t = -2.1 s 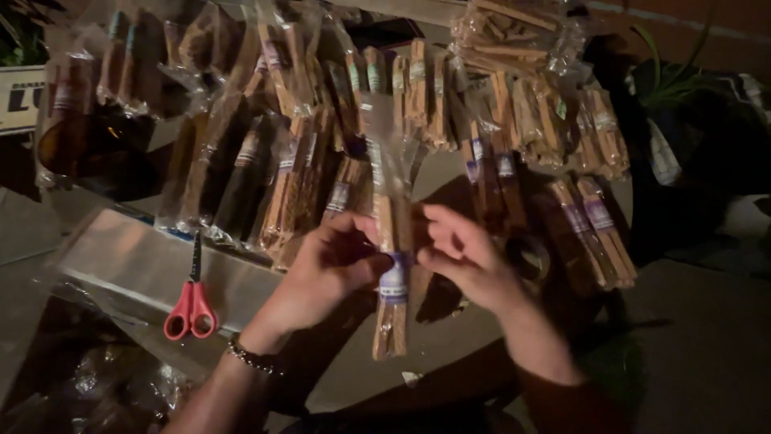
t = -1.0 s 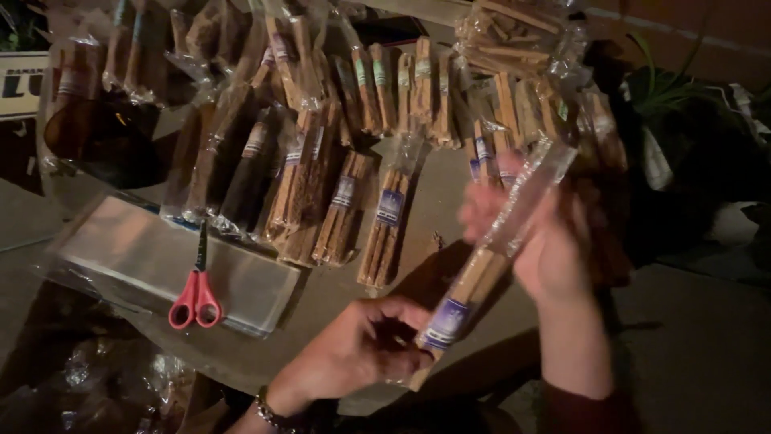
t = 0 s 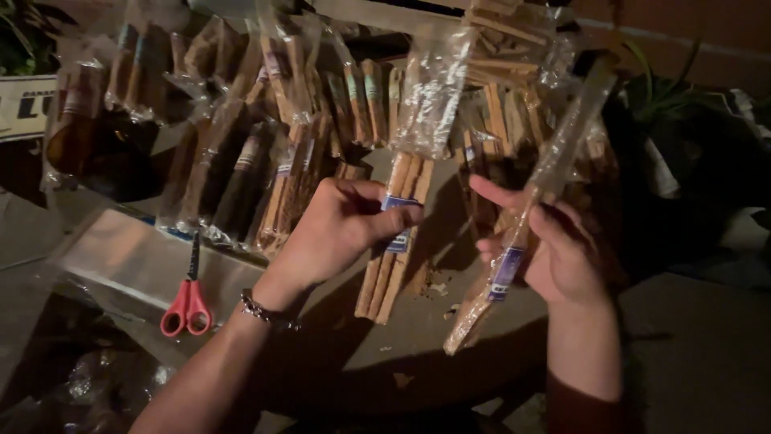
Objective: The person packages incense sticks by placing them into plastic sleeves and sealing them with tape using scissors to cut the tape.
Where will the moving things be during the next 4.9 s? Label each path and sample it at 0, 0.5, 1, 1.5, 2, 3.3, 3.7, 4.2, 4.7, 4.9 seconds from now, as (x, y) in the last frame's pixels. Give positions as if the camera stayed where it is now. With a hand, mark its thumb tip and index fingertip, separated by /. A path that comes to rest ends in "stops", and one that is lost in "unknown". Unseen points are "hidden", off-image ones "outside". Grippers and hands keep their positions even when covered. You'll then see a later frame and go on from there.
incense packet with purple label: (512, 253) (485, 206) (480, 187) (459, 211) (449, 209) (405, 205) (422, 204) (456, 209) (387, 238) (389, 243)
wide incense packet with blue label: (398, 223) (392, 245) (377, 240) (339, 270) (337, 267) (307, 234) (323, 258) (320, 324) (299, 321) (299, 321)
left hand: (415, 215)/(401, 235) (408, 307)/(412, 297) (400, 336)/(404, 332) (387, 303)/(390, 302) (376, 252)/(400, 251) (364, 213)/(341, 197) (355, 233)/(339, 209) (337, 315)/(315, 240) (303, 304)/(250, 245) (282, 317)/(255, 263)
right hand: (532, 204)/(503, 195) (499, 127)/(457, 126) (489, 98)/(453, 96) (465, 121)/(429, 121) (454, 130)/(418, 122) (407, 168)/(404, 167) (419, 167)/(409, 150) (463, 164)/(457, 149) (392, 196)/(387, 183) (469, 155)/(488, 154)

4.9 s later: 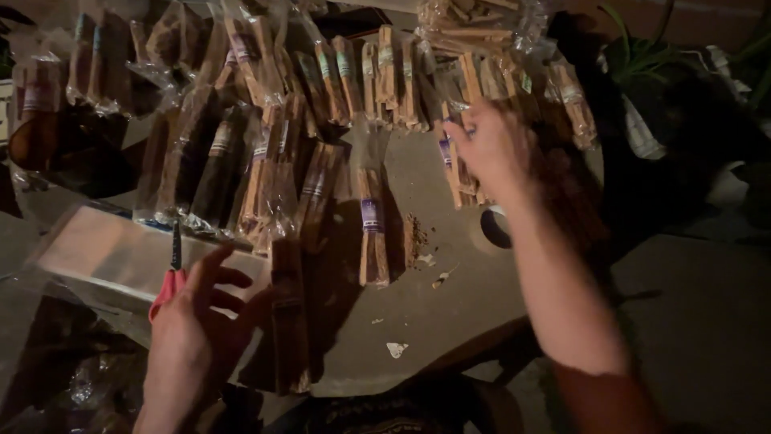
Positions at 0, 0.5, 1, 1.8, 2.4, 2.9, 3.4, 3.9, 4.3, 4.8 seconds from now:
wide incense packet with blue label: (288, 299) (288, 299) (288, 299) (288, 299) (288, 299) (288, 299) (280, 265) (304, 246) (338, 228) (327, 251)
incense packet with blue label: (475, 102) (484, 134) (411, 158) (403, 244) (424, 266) (430, 150) (415, 146) stops
roll of clear tape: (493, 229) (493, 229) (493, 229) (493, 229) (493, 229) (493, 229) (493, 229) (493, 229) (470, 247) (440, 277)
left hand: (271, 298)/(239, 247) (331, 306)/(321, 259) (408, 228)/(402, 229) (393, 314)/(397, 311) (415, 332)/(411, 320) (323, 286)/(262, 245) (294, 276)/(273, 242) (322, 246)/(312, 228) (398, 270)/(390, 241) (445, 344)/(443, 318)
right hand: (447, 124)/(466, 122) (480, 143)/(481, 139) (400, 182)/(396, 157) (455, 72)/(458, 64) (433, 199)/(414, 194) (445, 85)/(441, 89) (453, 97)/(477, 58) (496, 267)/(500, 235) (464, 287)/(463, 285) (430, 372)/(444, 309)

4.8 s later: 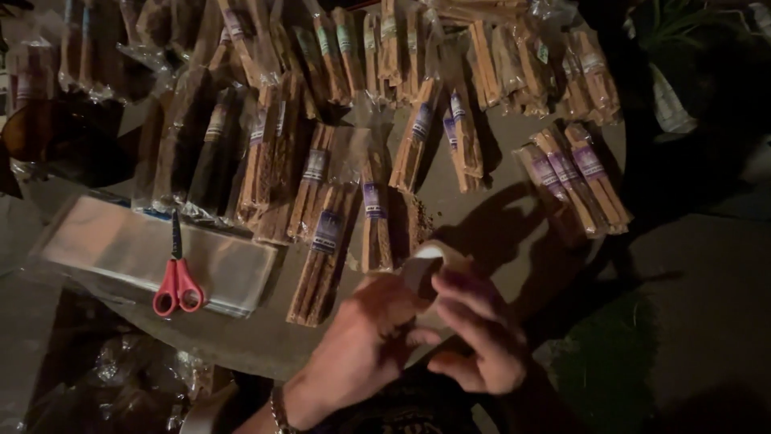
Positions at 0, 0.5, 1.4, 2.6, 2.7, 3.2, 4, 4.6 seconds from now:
roll of clear tape: (434, 270) (418, 328) (342, 346) (374, 237) (370, 240) (352, 269) (339, 288) (352, 261)
left hand: (444, 336)/(442, 309) (418, 370)/(419, 376) (325, 367)/(376, 349) (350, 245)/(359, 213) (343, 247)/(352, 212) (319, 272)/(342, 243) (343, 294)/(331, 257) (381, 337)/(330, 250)
right hand: (430, 363)/(443, 300) (455, 307)/(419, 271) (416, 355)/(411, 311) (420, 253)/(402, 231) (423, 260)/(399, 246) (418, 280)/(393, 259) (406, 288)/(372, 280) (408, 268)/(387, 262)

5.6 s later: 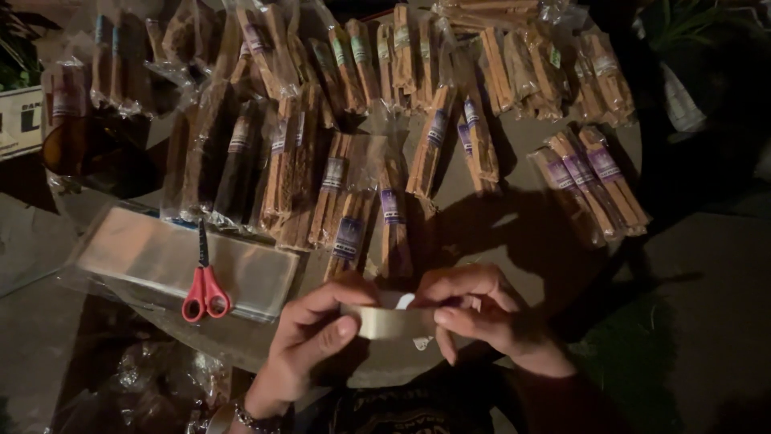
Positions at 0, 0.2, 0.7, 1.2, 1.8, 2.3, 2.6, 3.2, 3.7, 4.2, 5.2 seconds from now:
roll of clear tape: (393, 318) (391, 302) (391, 271) (377, 267) (384, 260) (374, 270) (356, 266) (363, 259) (411, 255) (410, 226) (407, 254)
left hand: (354, 320)/(377, 310) (403, 313)/(401, 287) (389, 261)/(360, 287) (367, 231)/(362, 274) (382, 252)/(377, 279) (365, 232)/(353, 278) (322, 194)/(334, 250) (334, 194)/(329, 242) (401, 266)/(411, 292) (413, 271)/(429, 263) (400, 282)/(423, 268)
right hand: (439, 317)/(418, 319) (411, 313)/(393, 303) (400, 282)/(394, 282) (391, 273)/(378, 269) (381, 275)/(386, 276) (389, 278)/(383, 279) (397, 285)/(391, 287) (397, 270)/(393, 274) (431, 224)/(411, 235) (405, 231)/(406, 176) (395, 283)/(407, 229)

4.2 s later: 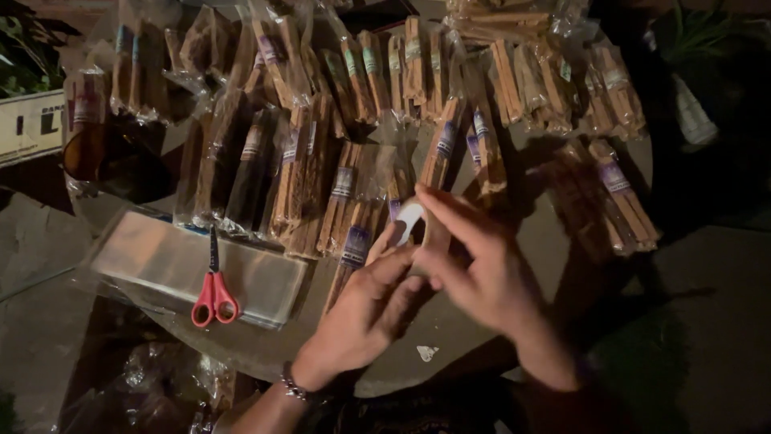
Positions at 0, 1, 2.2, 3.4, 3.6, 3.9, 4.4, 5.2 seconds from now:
roll of clear tape: (422, 239) (418, 267) (413, 266) (409, 265) (412, 265) (419, 276) (406, 287) (384, 300)
left hand: (423, 284)/(440, 276) (411, 295)/(434, 281) (403, 281)/(423, 270) (394, 269)/(407, 288) (395, 278)/(417, 281) (402, 286)/(424, 292) (410, 294)/(379, 321) (336, 243)/(385, 282)
right hand: (416, 244)/(418, 189) (405, 294)/(419, 241) (404, 279)/(426, 242) (399, 280)/(415, 254) (400, 286)/(424, 250) (404, 311)/(431, 257) (418, 297)/(414, 302) (387, 322)/(376, 321)

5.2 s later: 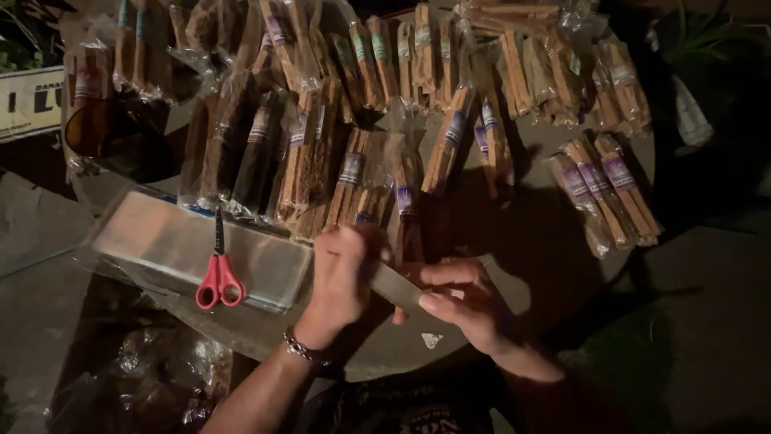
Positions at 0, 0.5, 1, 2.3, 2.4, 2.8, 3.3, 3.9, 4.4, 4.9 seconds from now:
roll of clear tape: (395, 285) (402, 286) (404, 289) (401, 278) (399, 277) (411, 293) (405, 286) (408, 289) (390, 272) (444, 284)
left hand: (349, 226)/(395, 267) (383, 244)/(381, 284) (396, 244)/(378, 283) (364, 217)/(358, 263) (344, 195)/(382, 244) (423, 277)/(398, 283) (375, 229)/(369, 273) (389, 255)/(385, 282) (320, 210)/(368, 248) (431, 302)/(449, 299)
right hand: (399, 307)/(386, 306) (405, 293)/(418, 321) (414, 292)/(398, 308) (422, 297)/(392, 291) (425, 300)/(399, 313) (421, 298)/(404, 292) (420, 291)/(407, 315) (416, 288)/(404, 306) (406, 296)/(402, 276) (465, 237)/(440, 216)

